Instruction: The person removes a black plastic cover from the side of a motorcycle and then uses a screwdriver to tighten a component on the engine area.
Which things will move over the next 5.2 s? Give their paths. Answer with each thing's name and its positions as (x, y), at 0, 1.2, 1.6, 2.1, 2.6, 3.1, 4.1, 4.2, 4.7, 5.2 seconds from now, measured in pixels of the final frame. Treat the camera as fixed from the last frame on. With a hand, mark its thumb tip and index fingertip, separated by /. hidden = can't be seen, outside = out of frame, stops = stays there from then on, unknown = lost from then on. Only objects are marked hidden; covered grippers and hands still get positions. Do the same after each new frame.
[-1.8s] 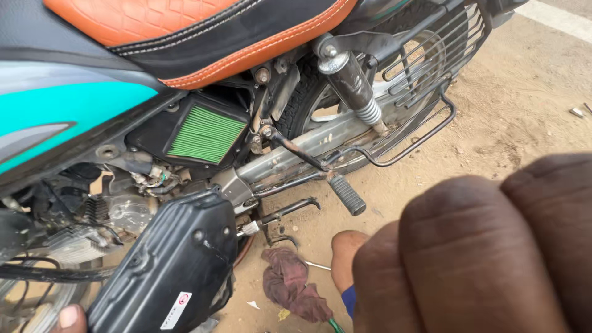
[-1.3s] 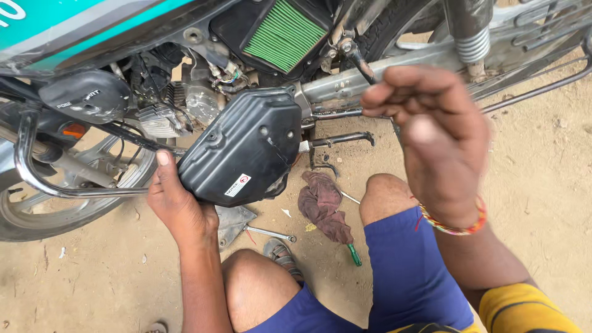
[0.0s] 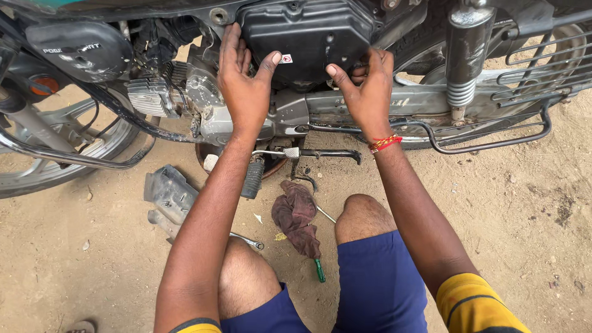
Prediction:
black plastic air filter cover: (305, 42) (306, 42) (316, 36) (333, 30) (328, 33) (305, 26) (295, 33) (294, 32) (298, 35) (300, 31)
left hand: (277, 57)/(235, 24) (317, 69)/(271, 27) (325, 68)/(290, 24) (333, 63)/(319, 24) (334, 68)/(320, 21) (291, 57)/(284, 19) outside outside outside/(196, 1) (191, 2)/(195, 8)
right hand: (328, 69)/(358, 50) (328, 67)/(357, 45) (332, 66)/(376, 33) (342, 60)/(379, 42) (341, 62)/(378, 48) (310, 82)/(310, 44) (288, 67)/(256, 43) (289, 68)/(257, 42) (296, 59)/(255, 41) (297, 82)/(263, 43)

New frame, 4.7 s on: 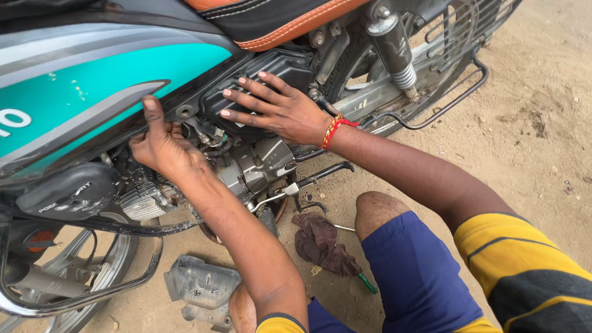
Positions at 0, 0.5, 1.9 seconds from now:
black plastic air filter cover: (259, 91) (259, 86) (280, 77)
left hand: (149, 99)/(148, 100) (146, 105)/(150, 107) (160, 97)/(164, 98)
right hand: (265, 112)/(221, 113) (274, 132)/(230, 112) (257, 125)/(246, 112)

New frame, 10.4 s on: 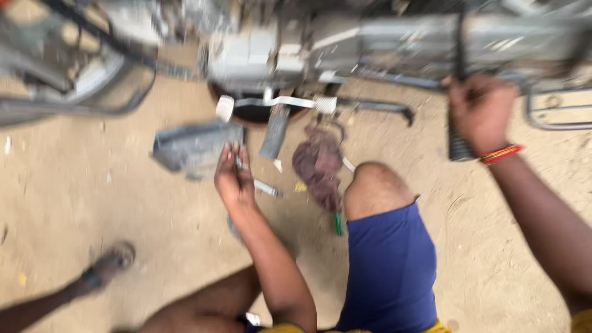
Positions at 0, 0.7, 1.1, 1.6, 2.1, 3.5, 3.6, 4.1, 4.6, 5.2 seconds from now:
small metal screw: (240, 163) hidden hidden (209, 27) outside hidden hidden hidden hidden hidden
left hand: (231, 158)/(228, 146) (295, 8)/outside unknown
right hand: (446, 83)/(463, 100) (409, 83)/(419, 83) (432, 40)/(435, 63) (427, 13)/(438, 32) outside outside outside outside outside unknown

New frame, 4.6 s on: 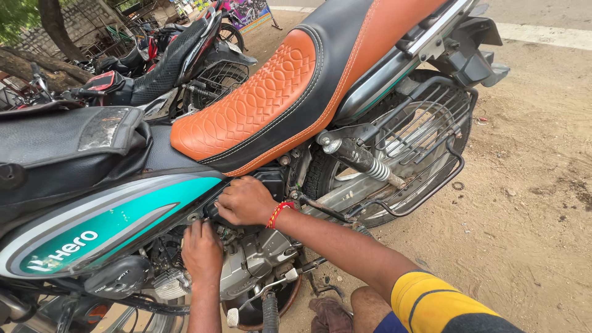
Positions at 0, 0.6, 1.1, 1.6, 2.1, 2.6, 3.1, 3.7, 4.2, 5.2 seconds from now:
black plastic air filter cover: (248, 196) (237, 219) stops
small metal screw: hidden hidden hidden hidden hidden hidden (308, 243) (284, 206) (275, 171) hidden
handful of metal screws: hidden (390, 292) (366, 292) (355, 292) (348, 300) (326, 280) hidden hidden hidden (323, 256)
left hand: (210, 229)/(208, 222) (198, 214)/(180, 200) (200, 256)/(174, 240) (198, 223)/(195, 225) (195, 237)/(188, 230) (323, 279)/(326, 266) (306, 244)/(303, 237) (254, 211)/(181, 194) (261, 206)/(192, 188) (269, 235)/(261, 215)
right hand: (219, 206)/(233, 206) outside (388, 221)/(396, 226) (344, 267)/(327, 280) (337, 274)/(332, 286) (339, 238)/(303, 259) (319, 256)/(314, 241) (291, 207)/(289, 200) (280, 176)/(280, 170) (336, 220)/(307, 230)

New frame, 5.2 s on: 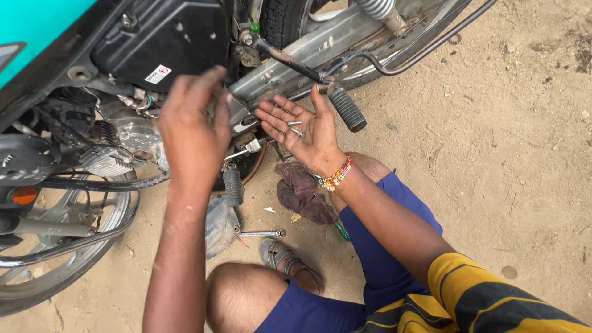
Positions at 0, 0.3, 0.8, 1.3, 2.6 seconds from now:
small metal screw: (294, 123) (284, 139) (253, 112) (226, 90) hidden
handful of metal screws: (297, 132) (291, 145) hidden hidden hidden
left hand: (224, 100)/(208, 67) (281, 147)/(282, 132) (248, 111)/(245, 107) (230, 100)/(221, 92) (252, 119)/(251, 119)
right hand: (317, 86)/(278, 99) (307, 97)/(259, 114) (297, 104)/(302, 118) (306, 115)/(321, 119) (324, 92)/(329, 107)

